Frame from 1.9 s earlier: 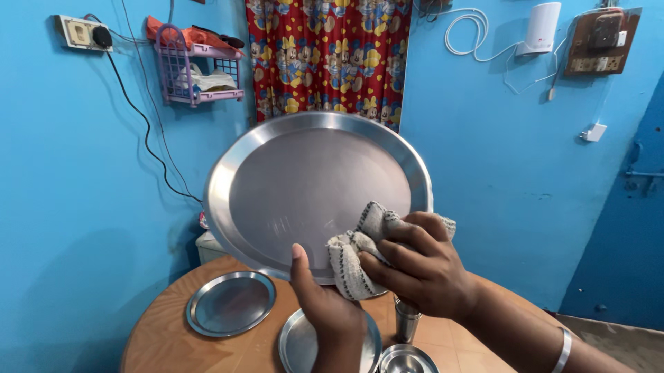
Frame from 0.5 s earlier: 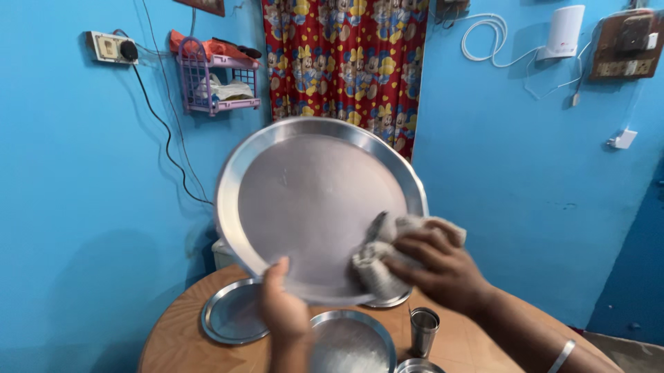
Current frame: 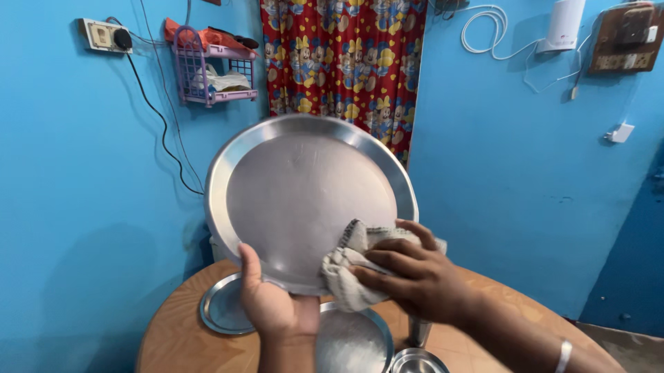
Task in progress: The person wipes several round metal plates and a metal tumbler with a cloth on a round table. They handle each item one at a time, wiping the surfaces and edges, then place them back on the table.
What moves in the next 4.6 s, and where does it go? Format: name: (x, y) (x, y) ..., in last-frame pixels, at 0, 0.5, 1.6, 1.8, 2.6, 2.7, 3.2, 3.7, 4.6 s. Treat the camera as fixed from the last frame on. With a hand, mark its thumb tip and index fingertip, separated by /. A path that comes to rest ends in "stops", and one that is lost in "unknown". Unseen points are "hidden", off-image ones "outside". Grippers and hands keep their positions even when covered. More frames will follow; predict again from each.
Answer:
large round steel plate: (310, 205) (321, 208) (337, 226) (339, 224) (310, 210) (313, 214) (326, 207) (328, 204) (368, 229)
off-white striped cloth: (368, 262) (374, 178) (368, 188) (371, 197) (351, 218) (379, 184) (346, 181) (319, 198) (322, 213)
left hand: (239, 244)/(269, 218) (238, 250)/(270, 227) (256, 268)/(289, 245) (253, 267)/(281, 242) (233, 264)/(262, 237) (238, 269)/(264, 237) (242, 260)/(273, 233) (241, 256)/(274, 228) (277, 250)/(310, 223)
right hand: (375, 287)/(351, 273) (391, 208)/(364, 176) (351, 196)/(346, 179) (355, 226)/(338, 205) (349, 259)/(325, 225) (369, 212)/(356, 183) (344, 220)/(324, 180) (332, 253)/(294, 211) (312, 252)/(291, 219)

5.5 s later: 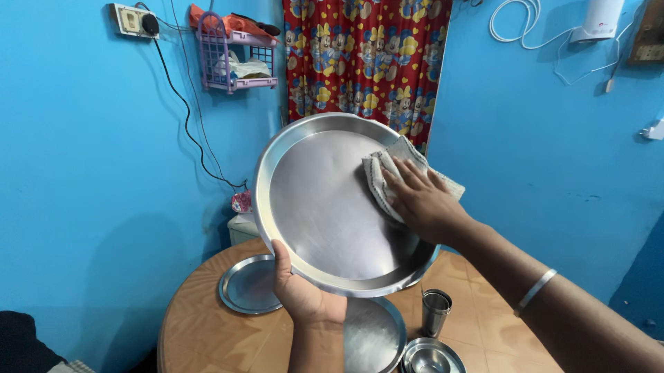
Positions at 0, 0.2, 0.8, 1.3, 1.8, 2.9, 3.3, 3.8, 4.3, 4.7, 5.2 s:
large round steel plate: (348, 205) (335, 206) (339, 203) (342, 207) (351, 213) (336, 287) (374, 363) outside outside outside outside
off-white striped cloth: (405, 180) (362, 235) (367, 228) (345, 221) (323, 220) (365, 264) (352, 308) outside outside outside outside
left hand: (274, 244)/(298, 220) (263, 248)/(289, 221) (266, 243)/(291, 220) (266, 244)/(294, 219) (270, 242)/(302, 215) (258, 305)/(287, 290) (294, 363)/(321, 353) outside outside outside outside
right hand: (387, 201)/(381, 164) (368, 272)/(346, 225) (368, 267)/(342, 228) (349, 262)/(322, 225) (324, 253)/(302, 220) (349, 293)/(343, 255) (340, 333)/(335, 303) outside outside outside outside

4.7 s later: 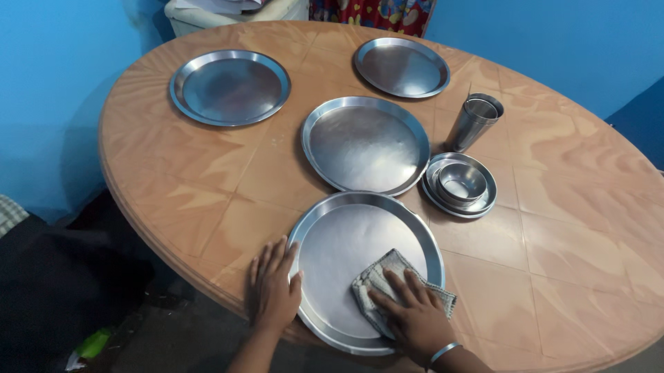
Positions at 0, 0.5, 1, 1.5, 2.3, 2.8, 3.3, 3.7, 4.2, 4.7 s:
large round steel plate: (364, 271) (364, 271) (364, 271) (364, 271) (364, 271) (364, 271) (364, 271) (364, 271) (364, 271) (371, 256)
off-white striped cloth: (397, 293) (341, 237) (351, 276) (392, 237) (390, 265) (390, 219) (351, 232) (395, 281) (418, 302) (353, 310)
left hand: (300, 275)/(294, 243) (298, 272)/(285, 239) (293, 266)/(283, 237) (292, 266)/(284, 234) (300, 265)/(290, 234) (297, 264)/(294, 232) (301, 264)/(297, 232) (301, 266)/(304, 239) (305, 266)/(306, 237) (307, 270)/(290, 237)
right hand: (390, 323)/(368, 289) (332, 263)/(322, 238) (341, 303)/(328, 278) (379, 260)/(369, 236) (373, 284)/(366, 255) (372, 237)/(367, 212) (339, 257)/(330, 234) (375, 305)/(367, 268) (425, 343)/(399, 304) (347, 340)/(334, 306)

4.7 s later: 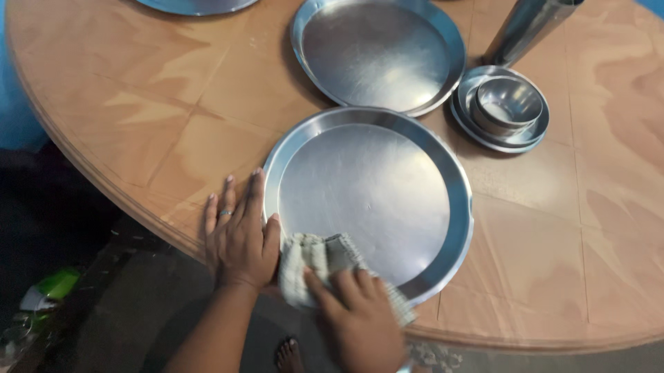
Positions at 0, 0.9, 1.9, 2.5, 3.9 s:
large round steel plate: (366, 207) (372, 201) (358, 185) (358, 190) (361, 204)
off-white striped cloth: (334, 275) (424, 268) (338, 258) (358, 264) (353, 236)
right hand: (321, 312)/(308, 267) (418, 318)/(405, 278) (309, 290)/(311, 253) (342, 296)/(332, 264) (340, 258)/(327, 239)

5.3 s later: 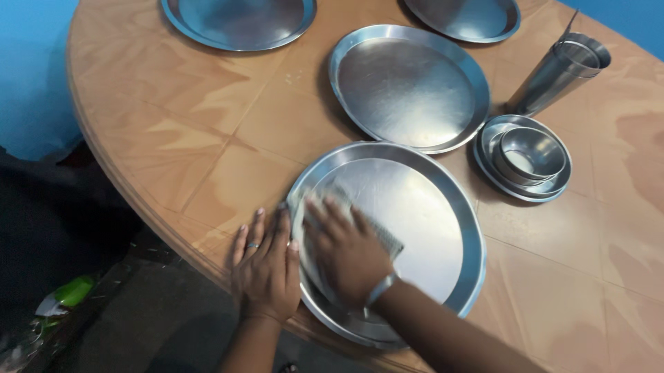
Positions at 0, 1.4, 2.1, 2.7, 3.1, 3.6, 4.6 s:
large round steel plate: (385, 243) (385, 243) (385, 243) (385, 243) (385, 243) (385, 243) (482, 207)
off-white striped cloth: (340, 237) (379, 263) (377, 264) (370, 255) (405, 182) (358, 295) (626, 197)
left hand: (296, 244)/(285, 206) (299, 247)/(286, 207) (296, 245)/(285, 206) (302, 242)/(291, 205) (297, 245)/(287, 205) (296, 250)/(288, 210) (552, 161)/(506, 194)
right hand: (319, 253)/(310, 219) (353, 285)/(345, 245) (356, 287)/(347, 244) (343, 278)/(335, 237) (376, 188)/(382, 152) (326, 314)/(345, 265) (642, 245)/outside

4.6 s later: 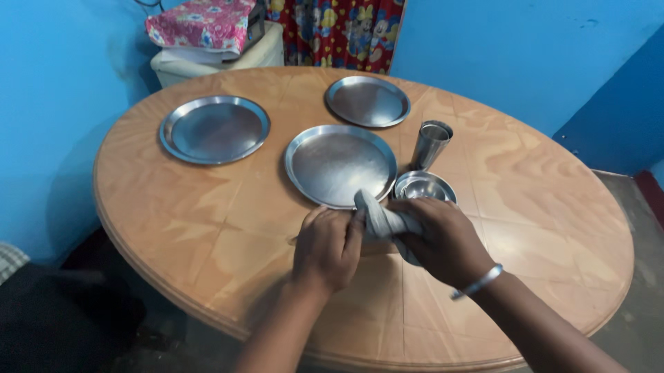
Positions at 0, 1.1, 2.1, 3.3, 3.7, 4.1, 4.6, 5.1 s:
large round steel plate: (365, 234) (337, 207) (323, 226) (327, 225) (314, 224) (295, 235) (274, 236) (272, 229)
off-white striped cloth: (388, 223) (367, 145) (324, 161) (398, 194) (293, 155) (359, 200) (265, 227) (283, 255)
left hand: (361, 215)/(358, 228) (291, 153)/(294, 174) (302, 159)/(309, 175) (253, 171)/(266, 201) (291, 164)/(285, 178) (233, 183)/(234, 200) (212, 199)/(217, 214) (210, 198)/(218, 213)
right hand: (400, 238)/(392, 207) (364, 146)/(367, 134) (323, 166)/(331, 150) (391, 174)/(398, 194) (294, 161)/(299, 130) (347, 206)/(367, 187) (267, 228)/(260, 216) (262, 273)/(275, 251)

